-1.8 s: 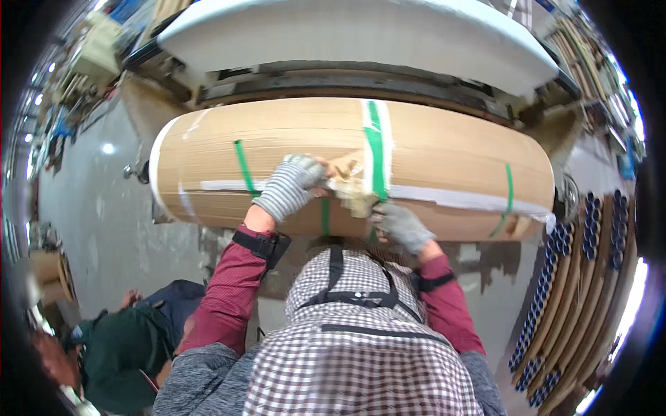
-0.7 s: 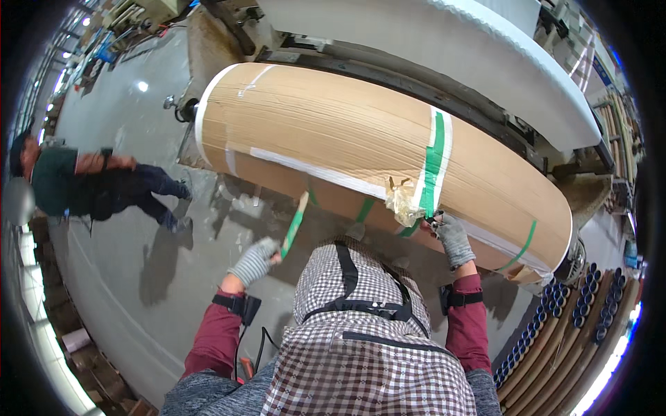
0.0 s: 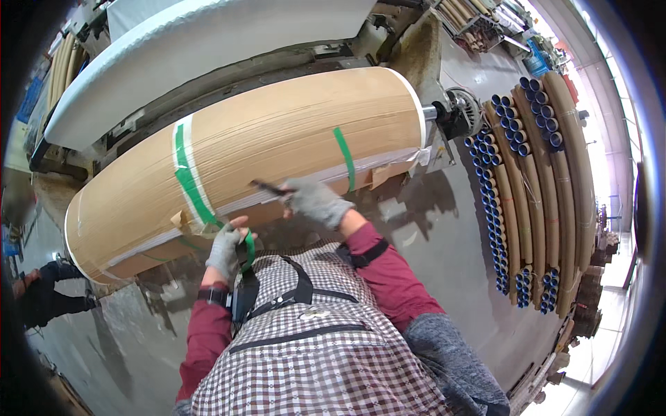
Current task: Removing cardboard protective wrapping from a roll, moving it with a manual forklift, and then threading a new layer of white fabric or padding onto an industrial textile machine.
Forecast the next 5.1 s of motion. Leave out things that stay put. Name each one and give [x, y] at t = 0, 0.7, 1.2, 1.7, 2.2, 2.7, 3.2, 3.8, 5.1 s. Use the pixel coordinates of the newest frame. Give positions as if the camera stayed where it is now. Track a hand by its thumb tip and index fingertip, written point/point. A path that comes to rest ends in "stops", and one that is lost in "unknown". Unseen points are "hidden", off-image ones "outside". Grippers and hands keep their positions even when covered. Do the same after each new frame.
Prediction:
brown cardboard wrapping sheet: [250, 166] [260, 151] [259, 150] [262, 149] [277, 144] [300, 121] [302, 144] [276, 148] [279, 133]
green tape strip: [249, 250] [260, 238] [260, 238] [243, 212] [224, 181] [212, 114] hidden hidden hidden
green tape strip: [347, 158] [347, 158] [346, 159] [352, 162] [397, 255] [426, 262] hidden hidden hidden
small dark cutting tool: [268, 187] [341, 150] [339, 145] [341, 142] [414, 275] [463, 258] [461, 181] [452, 149] hidden
left hand: [242, 232]/[242, 223] [240, 199]/[243, 204] [244, 197]/[248, 204] [242, 195]/[245, 202] [210, 133]/[207, 145] [189, 69]/[193, 76] [208, 152]/[217, 166] [209, 176]/[213, 185] [244, 177]/[248, 186]
right hand: [286, 203]/[286, 200] [344, 146]/[340, 134] [343, 141]/[344, 137] [344, 140]/[344, 137] [418, 278]/[418, 276] [460, 261]/[459, 265] [455, 186]/[456, 185] [457, 151]/[457, 152] [440, 25]/[439, 24]

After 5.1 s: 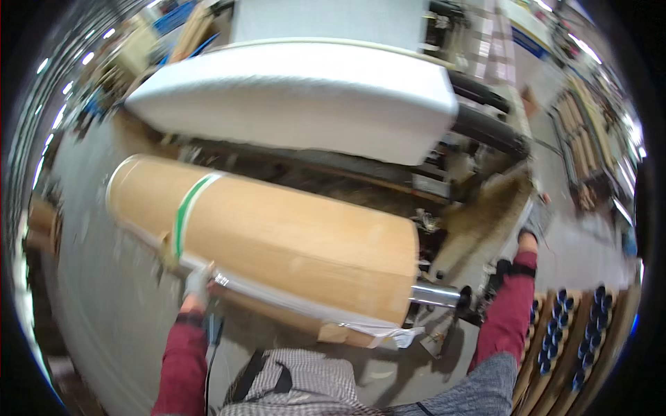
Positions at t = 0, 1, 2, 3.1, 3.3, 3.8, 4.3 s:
brown cardboard wrapping sheet: [265, 244] [216, 240] [232, 275] [199, 352] [192, 367] outside outside
large white fabric roll: hidden [213, 240] [245, 244] stops
left hand: [208, 265]/[207, 273] [220, 230]/[215, 211] [193, 310]/[192, 309] [176, 386]/[175, 386] [171, 399]/[170, 393] outside outside
right hand: [533, 194]/[534, 190] [390, 314]/[412, 309] [311, 378]/[314, 372] outside outside outside outside

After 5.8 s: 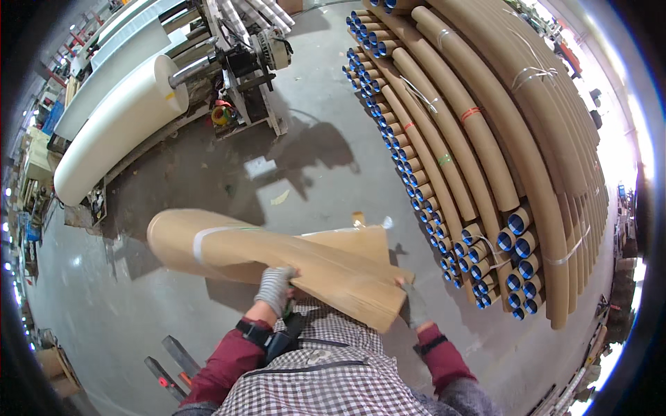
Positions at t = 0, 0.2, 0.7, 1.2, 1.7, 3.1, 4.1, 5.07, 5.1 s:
brown cardboard wrapping sheet: [286, 260] [304, 247] [367, 201] [399, 188] [378, 197] [356, 169] stops
large white fabric roll: [117, 123] [117, 123] [117, 123] [117, 123] [117, 123] [117, 123] [117, 123] [125, 112] [125, 112]
green tape strip: hidden hidden hidden hidden hidden [192, 258] [168, 141] hidden hidden
left hand: [298, 269]/[297, 270] [369, 276]/[367, 274] [448, 274]/[444, 273] [462, 263]/[455, 267] [311, 262]/[308, 268] [184, 260]/[193, 259] [104, 200]/[110, 201] [115, 116]/[111, 110] [115, 115]/[111, 109]
right hand: [405, 286]/[398, 280] [432, 315]/[424, 308] [442, 311]/[434, 307] [439, 304]/[431, 301] [442, 288]/[433, 285] [191, 250]/[190, 245] [171, 135]/[174, 133] [149, 89]/[154, 76] [149, 89]/[154, 76]

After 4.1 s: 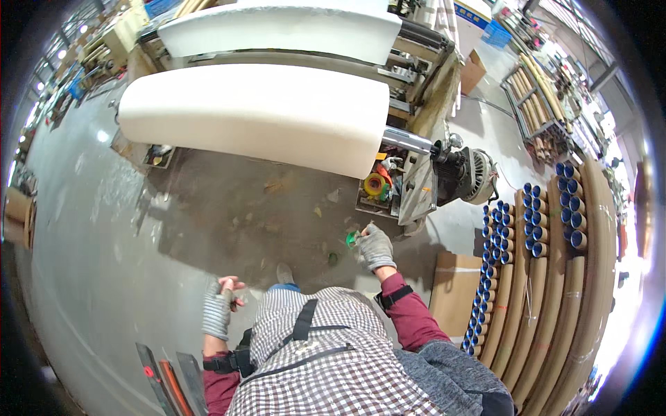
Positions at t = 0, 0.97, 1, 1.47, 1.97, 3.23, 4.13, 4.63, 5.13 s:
large white fabric roll: [258, 114] [276, 100] [277, 99] [284, 102] [287, 123] [292, 113] [295, 100] [286, 101] [278, 102]
left hand: [228, 279]/[235, 280] [264, 103]/[259, 86] [264, 102]/[260, 85] [266, 90]/[264, 76] [281, 73]/[279, 65] [294, 109]/[303, 94] [298, 95]/[306, 84] [295, 111]/[303, 97] [292, 127]/[306, 110]
right hand: [361, 236]/[365, 237] [347, 125]/[362, 112] [346, 124]/[362, 112] [346, 104]/[362, 95] [320, 121]/[321, 121] [329, 180]/[330, 181] [369, 128]/[363, 131] [366, 141]/[359, 147] [363, 140]/[356, 148]

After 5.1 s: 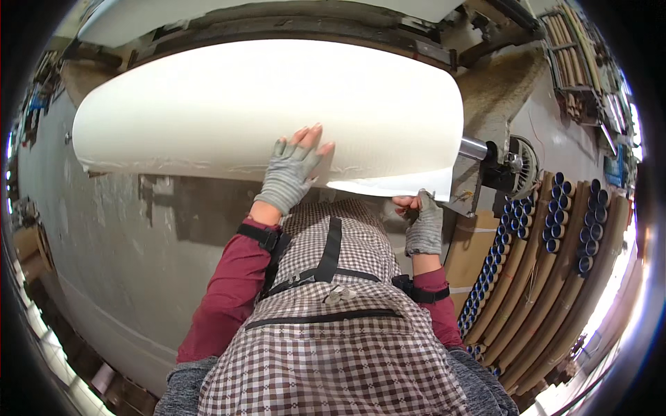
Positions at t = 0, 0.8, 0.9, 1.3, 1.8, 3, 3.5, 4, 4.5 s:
large white fabric roll: [276, 112] [248, 123] [239, 125] [223, 132] [216, 130] [193, 116] [165, 121] [161, 121] [156, 104]
left hand: [311, 170]/[330, 143] [289, 184]/[290, 173] [255, 194]/[258, 195] [210, 174]/[215, 176] [206, 174]/[216, 184] [250, 152]/[259, 161] [100, 153]/[115, 155] [78, 151]/[89, 156] [59, 147]/[72, 151]
right hand: [418, 190]/[408, 205] [361, 181]/[356, 191] [361, 182]/[358, 189] [373, 178]/[367, 188] [370, 173]/[373, 194] [347, 146]/[315, 165] [373, 147]/[359, 154] [369, 145]/[351, 173] [370, 165]/[359, 178]

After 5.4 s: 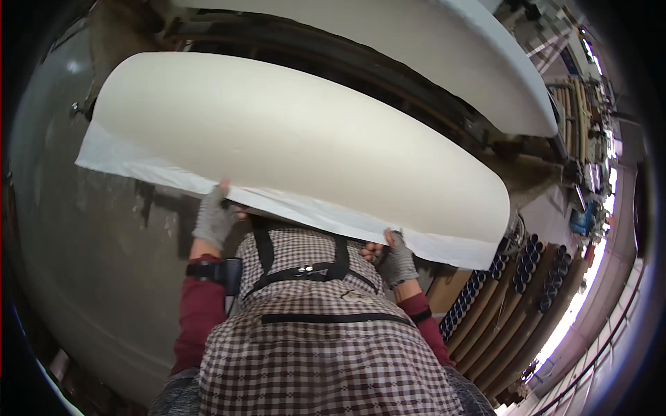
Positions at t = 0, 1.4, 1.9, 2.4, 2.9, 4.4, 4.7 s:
large white fabric roll: [302, 151] [321, 139] [332, 141] [340, 148] [362, 155] [331, 162] [328, 158]
left hand: [221, 182]/[234, 185] [259, 182]/[258, 191] [257, 184]/[257, 197] [287, 197]/[302, 201] [316, 197]/[320, 203] [310, 221]/[313, 220] [338, 230]/[339, 229]
right hand: [389, 228]/[378, 237] [409, 226]/[399, 239] [412, 230]/[402, 240] [416, 227]/[403, 237] [436, 243]/[411, 240] [447, 264]/[444, 264] [454, 273]/[446, 275]

